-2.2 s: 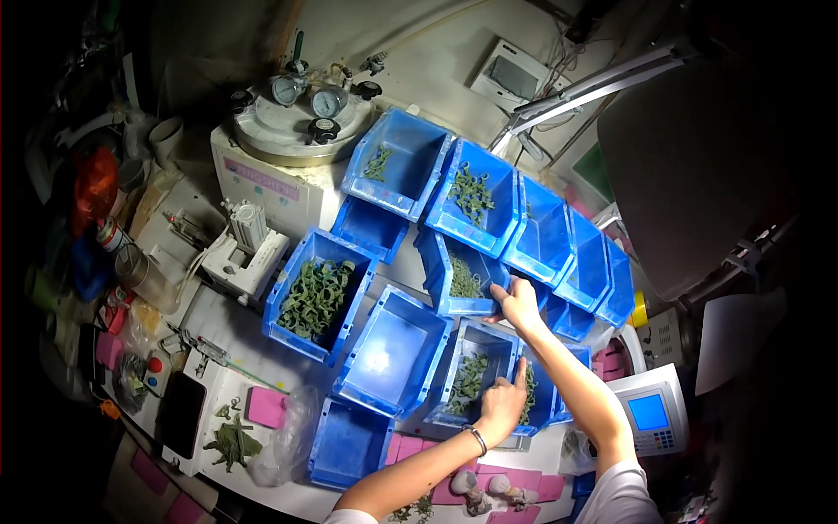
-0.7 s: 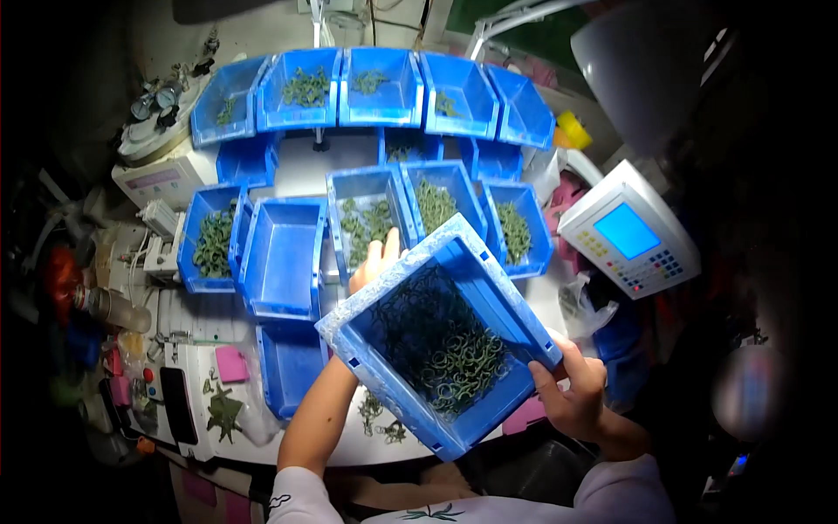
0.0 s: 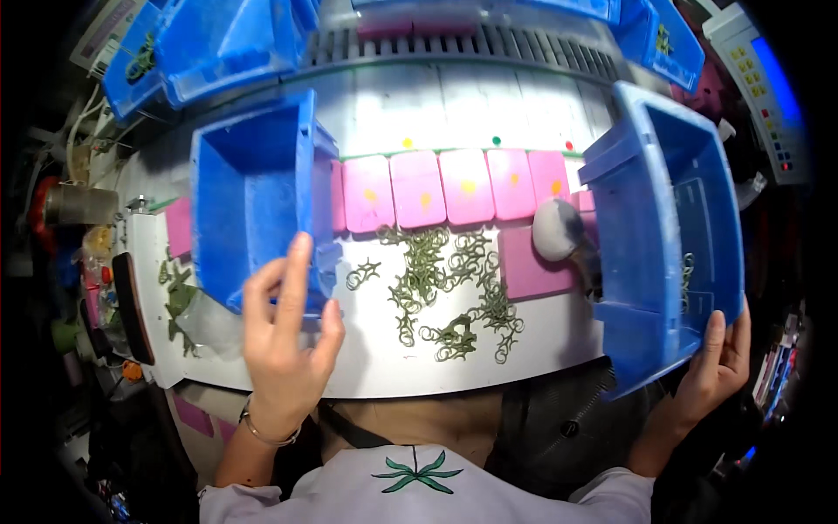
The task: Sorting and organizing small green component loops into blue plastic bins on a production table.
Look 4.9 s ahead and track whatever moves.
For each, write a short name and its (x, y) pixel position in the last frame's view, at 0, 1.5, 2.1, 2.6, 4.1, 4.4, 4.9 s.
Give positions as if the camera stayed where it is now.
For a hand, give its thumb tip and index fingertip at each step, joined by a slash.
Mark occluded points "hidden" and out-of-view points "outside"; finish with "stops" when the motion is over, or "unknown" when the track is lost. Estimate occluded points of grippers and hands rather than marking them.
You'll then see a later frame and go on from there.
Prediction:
small blue plastic bin: (661, 238) (639, 191) stops
small bunch of green loops: (452, 337) (378, 331) (377, 337) (352, 354) (395, 390) (411, 383) (441, 330)
left hand: (329, 309)/(308, 244) (414, 320)/(403, 289) (407, 319)/(403, 300) (389, 345)/(381, 309) (426, 394)/(429, 379) (419, 391)/(433, 373) (446, 440)/(468, 419)
right hand: (720, 315)/(735, 284) (472, 303)/(473, 280) (439, 297)/(445, 277) (455, 306)/(456, 291) (465, 378)/(462, 352) (463, 389)/(455, 365) (454, 456)/(442, 405)

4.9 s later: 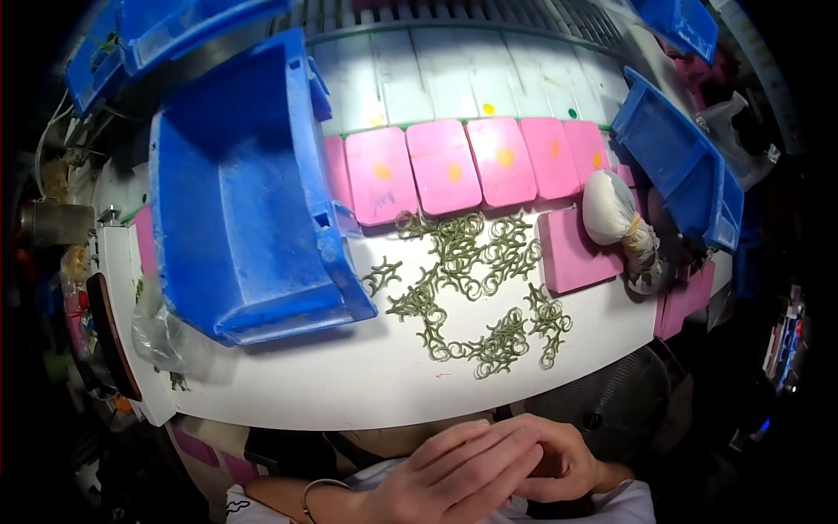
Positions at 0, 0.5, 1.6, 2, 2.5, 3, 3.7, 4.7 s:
white desk drawer: hidden hidden hidden hidden hidden hidden (388, 427) (370, 439)
small bunch of green loops: (524, 353) (657, 139) hidden hidden hidden hidden hidden hidden
left hand: (504, 472)/(534, 448) (424, 424)/(404, 407) (279, 39)/outside outside (475, 408)/(504, 391) (445, 435)/(469, 426) (436, 439)/(446, 429) (427, 381)/(463, 388)
right hand: (509, 485)/(490, 429) (650, 156)/(555, 119) outside outside (587, 319)/(594, 307) (550, 354)/(557, 340) (544, 350)/(553, 345) (501, 357)/(521, 328)

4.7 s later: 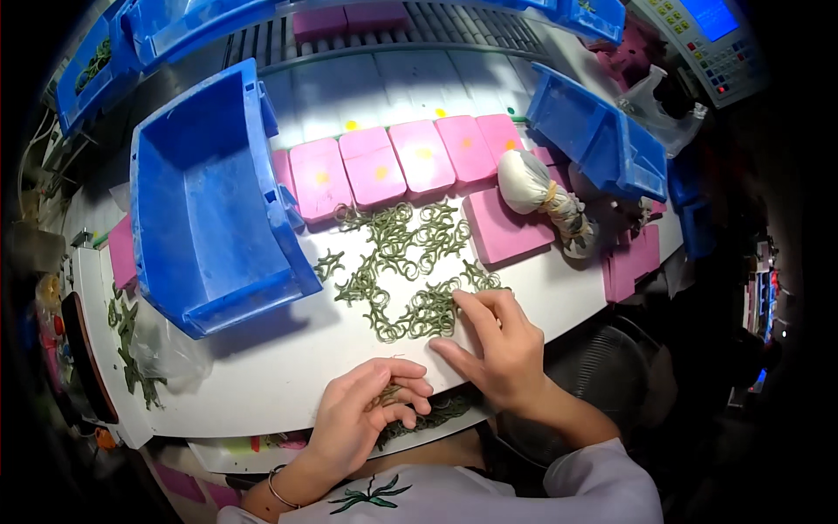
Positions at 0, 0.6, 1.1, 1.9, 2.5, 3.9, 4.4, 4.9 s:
large bunch of green star loops: (388, 394) (408, 389) (409, 405) (378, 377) (381, 376) (391, 383) (392, 385) (379, 385)
left hand: (380, 365)/(418, 370) (403, 372)/(433, 371) (384, 377)/(431, 378) (346, 360)/(396, 354) (349, 353)/(401, 349) (380, 400)/(401, 333) (398, 415)/(402, 335) (375, 377)/(402, 341)
right hand: (448, 336)/(460, 303) (462, 333)/(466, 314) (455, 387)/(457, 370) (440, 367)/(440, 352) (453, 316)/(460, 304) (462, 332)/(470, 327) (469, 338)/(476, 336) (472, 345)/(481, 340)

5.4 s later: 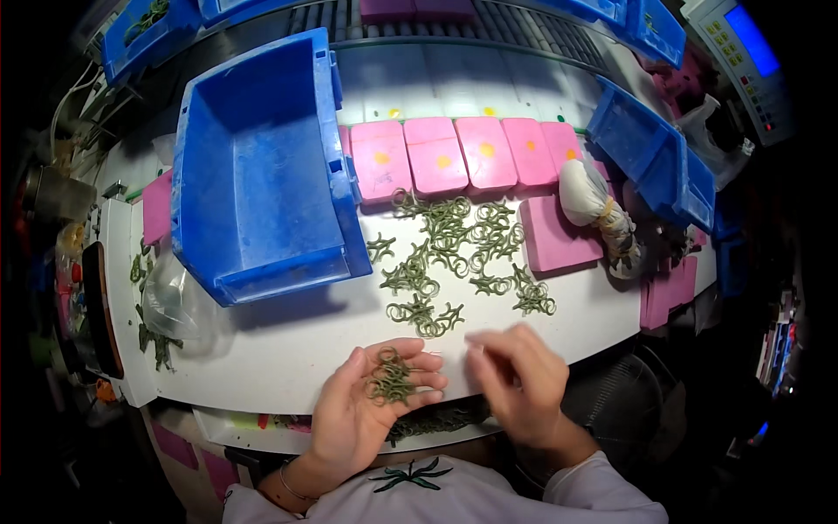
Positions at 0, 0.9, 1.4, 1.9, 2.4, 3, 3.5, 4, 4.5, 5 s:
large bunch of green star loops: (390, 377) (370, 380) (368, 387) (373, 387) (387, 379) (421, 382) (419, 381) (436, 380) (445, 378) (447, 372)
left hand: (357, 347)/(420, 343) (330, 353)/(390, 357) (331, 353)/(387, 358) (345, 356)/(397, 359) (353, 349)/(408, 354) (394, 347)/(445, 356) (394, 345)/(441, 360) (415, 345)/(463, 355) (422, 341)/(473, 351) (423, 336)/(472, 346)
right hand: (469, 355)/(469, 335) (464, 406)/(462, 380) (433, 345)/(432, 312) (464, 338)/(461, 317) (446, 389)/(455, 353) (467, 394)/(465, 376) (516, 326)/(525, 307) (548, 311)/(545, 287) (501, 323)/(511, 297) (524, 319)/(524, 292)

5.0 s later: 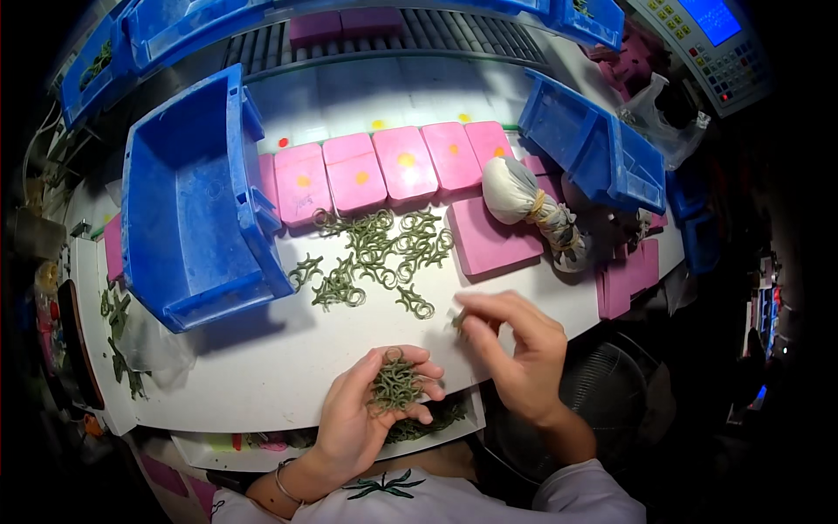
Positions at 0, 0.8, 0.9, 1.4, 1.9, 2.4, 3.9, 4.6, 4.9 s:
large bunch of green star loops: (395, 383) (383, 376) (388, 372) (186, 386) (152, 209) (223, 214) stops
bunch of green star loops: hidden hidden hidden hidden hidden hidden (351, 402) (373, 390) (385, 378)
left hand: (368, 348)/(420, 355) (355, 347)/(405, 347) (355, 345)/(405, 344) (156, 361)/(185, 339) (152, 183)/(178, 178) (222, 254)/(214, 215) (334, 376)/(370, 377) (354, 353)/(394, 349) (357, 337)/(408, 333)
right hand: (468, 325)/(463, 298) (464, 386)/(461, 371) (440, 382)/(440, 360) (447, 333)/(444, 318) (430, 330)/(428, 301) (421, 374)/(428, 338) (422, 404)/(426, 372) (455, 329)/(450, 306) (441, 345)/(426, 319)

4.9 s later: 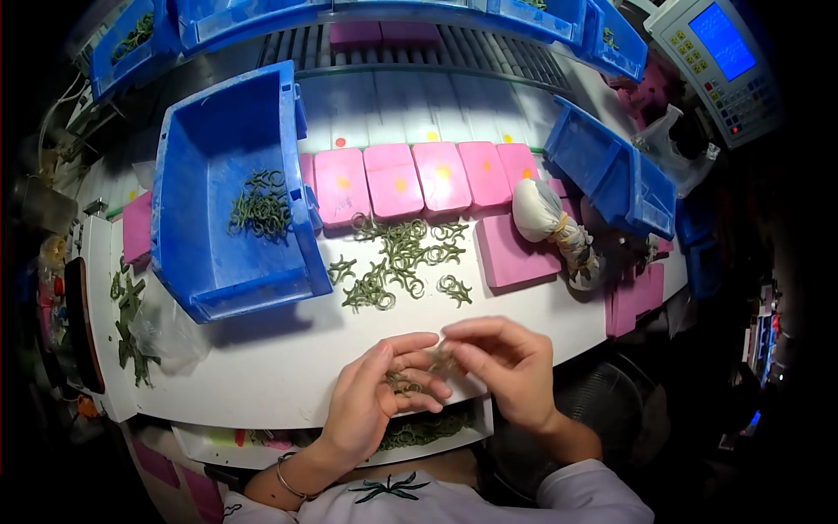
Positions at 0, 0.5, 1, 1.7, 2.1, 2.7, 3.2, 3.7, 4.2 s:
bunch of green star loops: (403, 381) (404, 383) (390, 382) (391, 372) (394, 368) (387, 365) (391, 368) hidden hidden
bunch of green star loops: hidden hidden hidden hidden hidden (374, 290) (374, 290) (374, 290) (365, 365)
left hand: (380, 340)/(427, 339) (395, 350)/(432, 341) (383, 353)/(412, 338) (373, 341)/(413, 339) (377, 338)/(416, 338) (371, 332)/(412, 330) (366, 334)/(412, 332) (212, 194)/(232, 147) (343, 333)/(390, 333)
right hand: (462, 350)/(448, 326) (464, 342)/(452, 324) (452, 319)/(458, 291) (458, 292)/(454, 249) (459, 280)/(453, 251) (458, 293)/(453, 261) (431, 322)/(420, 302) (419, 286)/(426, 271) (409, 305)/(403, 273)

